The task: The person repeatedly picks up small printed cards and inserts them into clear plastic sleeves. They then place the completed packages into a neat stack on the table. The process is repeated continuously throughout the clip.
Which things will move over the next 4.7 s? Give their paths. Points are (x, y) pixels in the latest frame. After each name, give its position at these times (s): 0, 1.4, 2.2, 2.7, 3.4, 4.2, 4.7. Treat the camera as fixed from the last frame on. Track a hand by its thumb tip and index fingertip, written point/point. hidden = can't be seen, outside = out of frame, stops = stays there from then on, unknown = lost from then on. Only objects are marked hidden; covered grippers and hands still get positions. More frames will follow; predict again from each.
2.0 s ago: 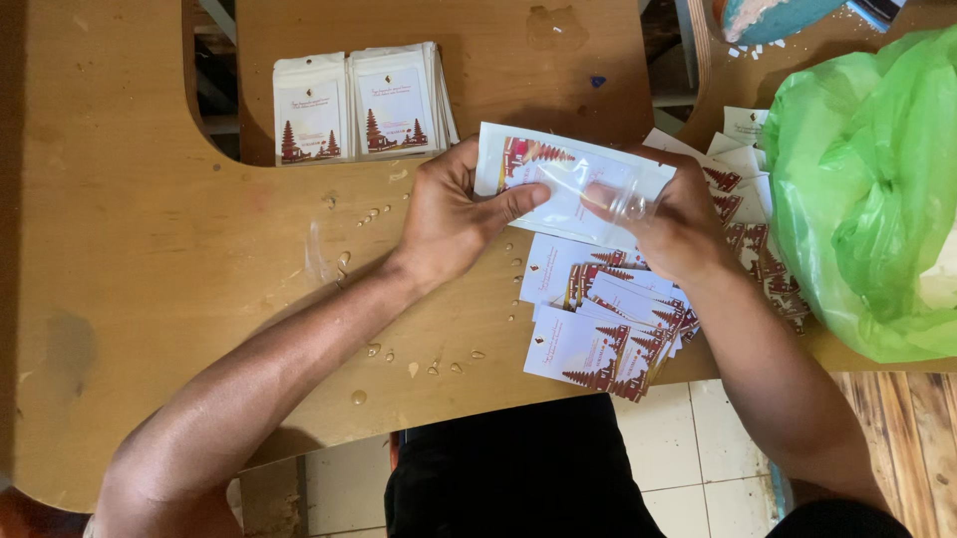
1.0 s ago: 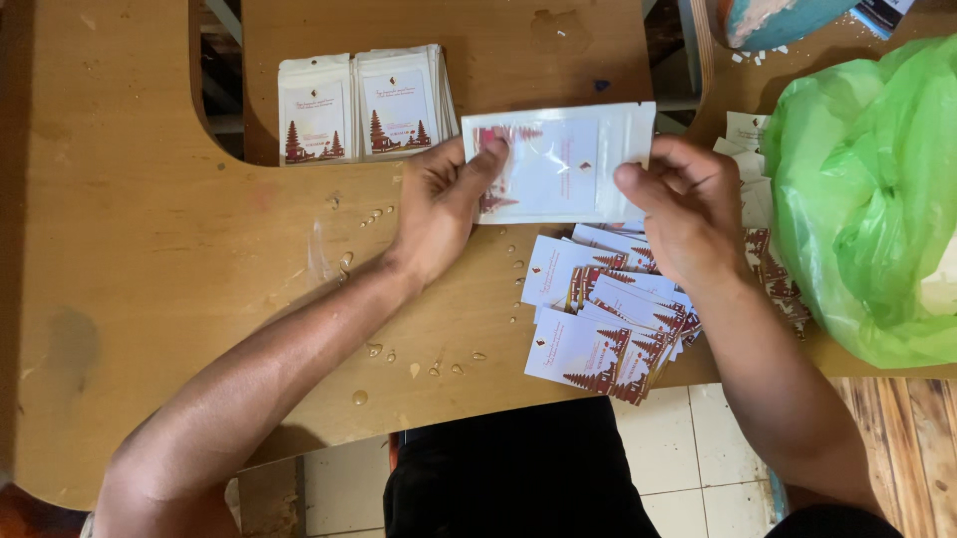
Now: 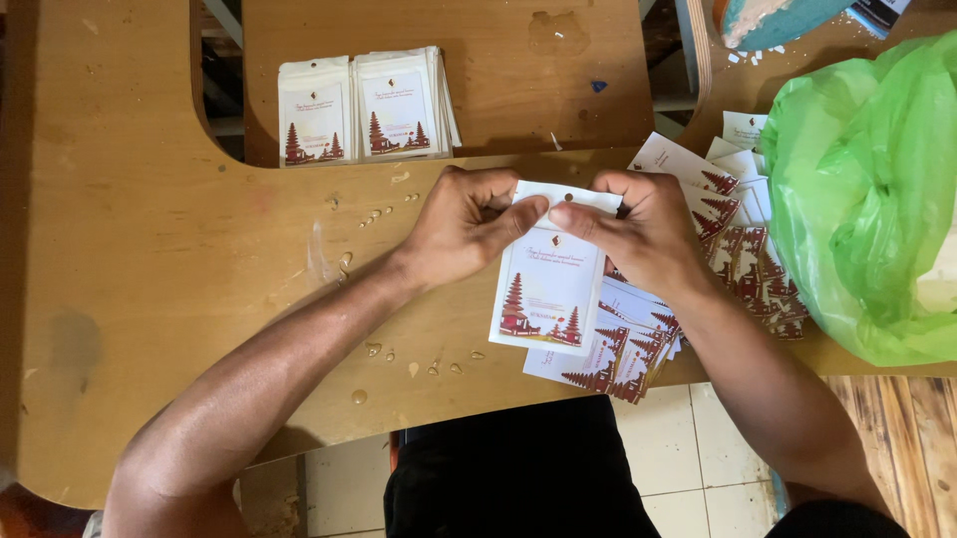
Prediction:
clear-front white plastic sleeve: (553, 267) (527, 233) (548, 165) (413, 57) (398, 93) (403, 103) (398, 103)
printed card with red temples: (549, 285) (520, 251) (540, 186) (412, 76) (402, 109) (406, 115) (397, 114)
left hand: (543, 208)/(505, 235) (505, 174)/(502, 196) (514, 175)/(510, 123) (391, 88)/(398, 69) (375, 112)/(376, 99) (393, 117)/(386, 109) (531, 198)/(536, 186)
right hand: (559, 216)/(583, 231) (575, 202)/(580, 218) (575, 197)/(572, 187) (580, 186)/(580, 161) (574, 190)/(574, 168) (574, 189)/(574, 170) (613, 170)/(604, 157)

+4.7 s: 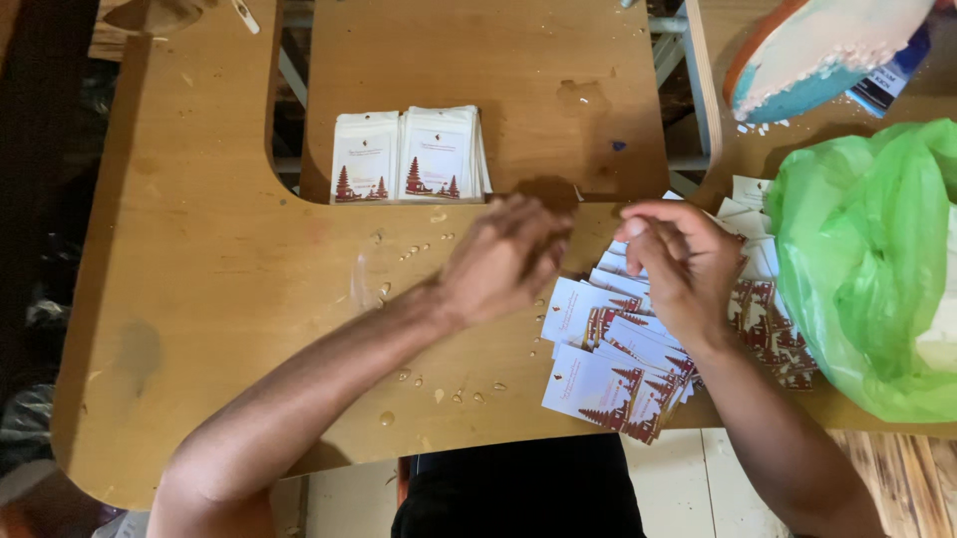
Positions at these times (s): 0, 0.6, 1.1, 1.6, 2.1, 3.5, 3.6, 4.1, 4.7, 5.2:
clear-front white plastic sleeve: hidden hidden hidden outside outside (557, 230) (557, 235) (547, 245) (526, 218) (526, 220)
printed card with red temples: (591, 389) (591, 389) (591, 389) (591, 389) (591, 389) (591, 389) (591, 389) (591, 389) (590, 390) (591, 338)
left hand: (556, 245)/(561, 235) (587, 297)/(585, 277) (587, 293)/(581, 275) (588, 291)/(582, 275) (587, 290)/(584, 277) (590, 297)/(585, 207) (590, 298)/(585, 202) (586, 296)/(577, 206) (575, 258)/(548, 181) (574, 259)/(548, 182)
right hand: (632, 226)/(624, 214) (887, 233)/(902, 219) (941, 270)/outside outside outside (580, 243)/(584, 259) (575, 250)/(584, 264) (573, 250)/(588, 265) (571, 413)/(540, 333) (579, 319)/(576, 303)

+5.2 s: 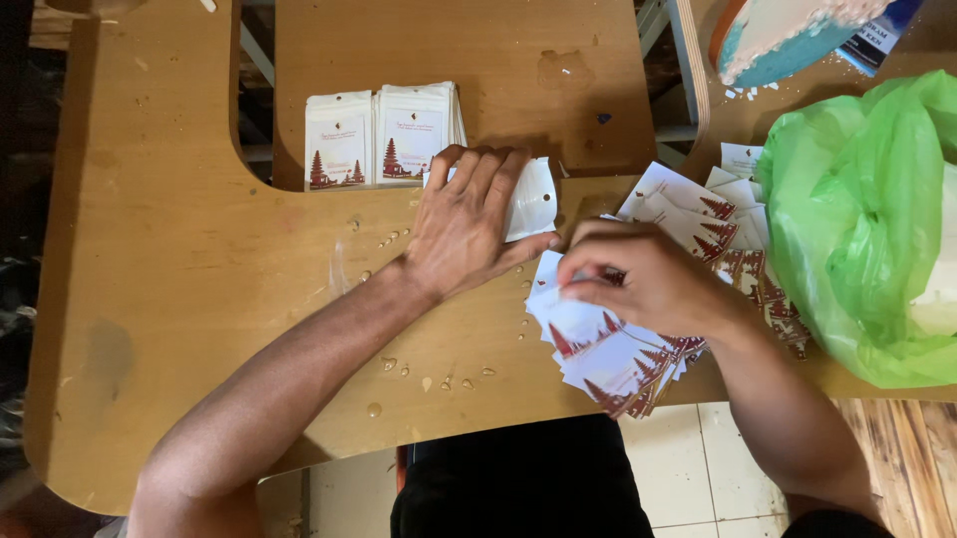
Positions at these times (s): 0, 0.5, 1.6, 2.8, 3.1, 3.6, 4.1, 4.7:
clear-front white plastic sleeve: (505, 197) (509, 200) (504, 199) (504, 220) (506, 220) (527, 229) (539, 213) (550, 224)
printed card with red temples: (579, 317) (591, 175) (603, 196) (581, 219) (569, 222) (587, 231) (592, 221) (576, 229)
left hand: (557, 236)/(527, 155) (560, 236)/(521, 153) (567, 249)/(524, 146) (567, 266)/(541, 169) (573, 271)/(550, 176) (543, 225)/(527, 164) (530, 207)/(518, 179) (538, 225)/(530, 203)
right hand: (565, 297)/(561, 282) (630, 178)/(647, 148) (607, 203)/(609, 182) (594, 222)/(592, 203) (582, 228)/(582, 202) (573, 233)/(577, 238) (575, 224)/(580, 226) (567, 233)/(570, 234)

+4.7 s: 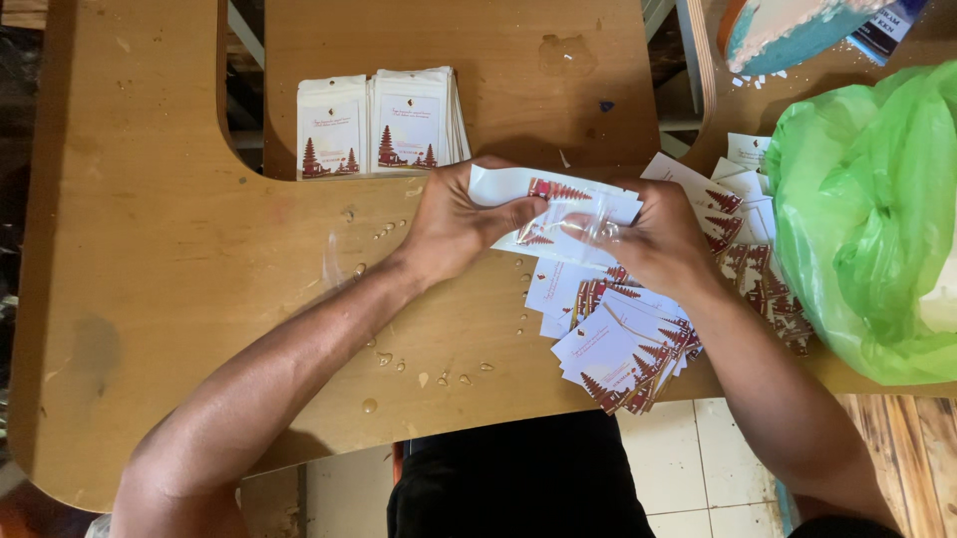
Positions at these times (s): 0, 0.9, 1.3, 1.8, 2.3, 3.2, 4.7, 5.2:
clear-front white plastic sleeve: (553, 215) (563, 229) (559, 218) (555, 214) (538, 178) (562, 284) (560, 260) (554, 243)
printed card with red temples: (580, 220) (557, 229) (551, 218) (540, 214) (520, 183) (558, 303) (556, 280) (551, 264)
left hand: (541, 216)/(533, 193) (552, 224)/(546, 203) (550, 214)/(544, 199) (541, 216)/(535, 200) (528, 182)/(519, 171) (561, 242)/(566, 256) (549, 213)/(541, 245) (538, 197)/(529, 231)
right hand: (571, 225)/(574, 226) (573, 236)/(588, 237) (574, 234)/(585, 227) (580, 228)/(594, 241) (601, 192)/(596, 209) (576, 247)/(582, 255) (567, 214)/(591, 238) (583, 204)/(594, 227)

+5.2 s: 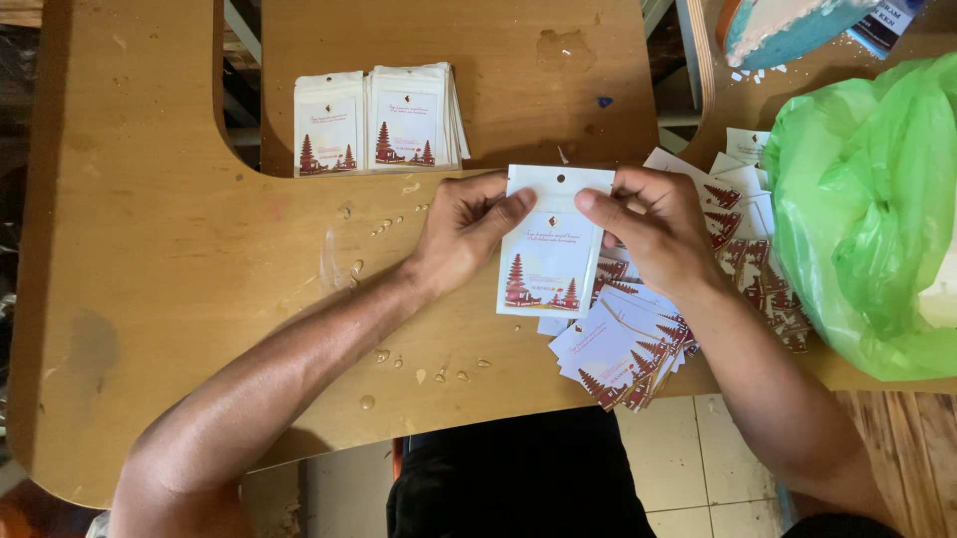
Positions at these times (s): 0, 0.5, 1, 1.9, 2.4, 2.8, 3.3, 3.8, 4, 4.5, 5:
clear-front white plastic sleeve: (552, 241) (553, 230) (590, 148) (509, 87) (502, 111) (494, 115) (498, 108) stops
printed card with red temples: (549, 262) (549, 252) (587, 168) (509, 100) (504, 122) (495, 126) (500, 118) stops
left hand: (535, 194)/(526, 228) (521, 180)/(518, 206) (549, 202)/(534, 234) (577, 286)/(554, 250) (579, 296)/(551, 251) (578, 292)/(551, 249) (569, 287)/(553, 245) (572, 274)/(558, 246) stops
right hand: (580, 201)/(592, 224) (578, 198)/(585, 215) (624, 150)/(620, 138) (532, 70)/(536, 66) (519, 97)/(537, 83) (520, 106)/(531, 92) (606, 34)/(615, 20) outside (951, 203)/outside outside outside

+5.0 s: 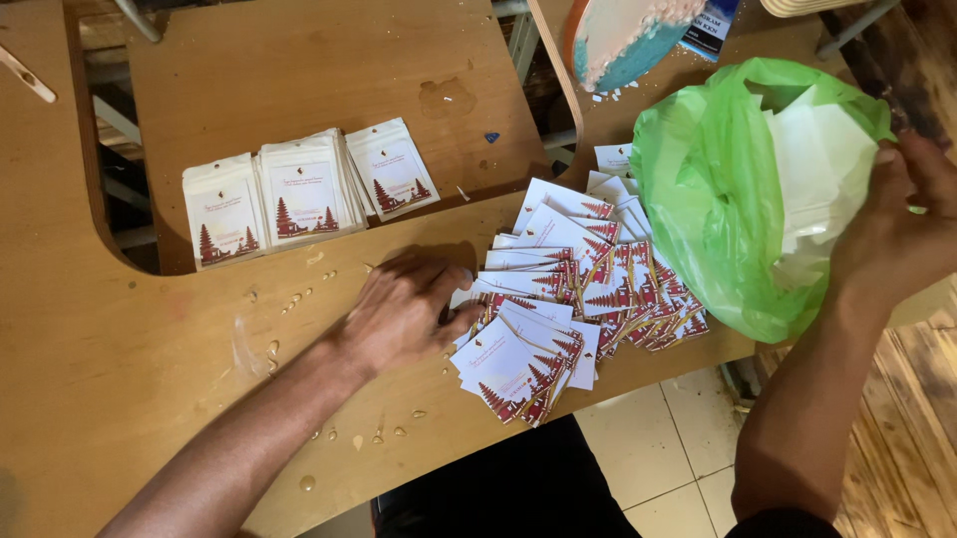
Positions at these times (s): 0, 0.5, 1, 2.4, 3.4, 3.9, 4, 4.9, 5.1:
clear-front white plastic sleeve: (822, 164) (686, 158) (413, 219) (403, 246) (382, 248) (379, 244) (375, 240) (370, 228) (370, 225)
printed card with red temples: (487, 305) (487, 305) (487, 305) (487, 305) (484, 305) (496, 264) (496, 252) (454, 156) (466, 165)
left hand: (481, 307)/(464, 280) (478, 304)/(466, 282) (469, 297)/(456, 295) (463, 293)/(405, 198) (448, 266)/(399, 192) (441, 261)/(390, 189) (435, 257)/(382, 184) (431, 245)/(362, 173) (432, 243)/(360, 172)
right hand: (898, 152)/(906, 136) (809, 147)/(820, 127) (434, 179)/(432, 152) (451, 244)/(450, 250) (467, 298)/(461, 273) (480, 245)/(462, 232) (492, 229)/(471, 214) (477, 149)/(488, 149) (487, 160)/(492, 155)

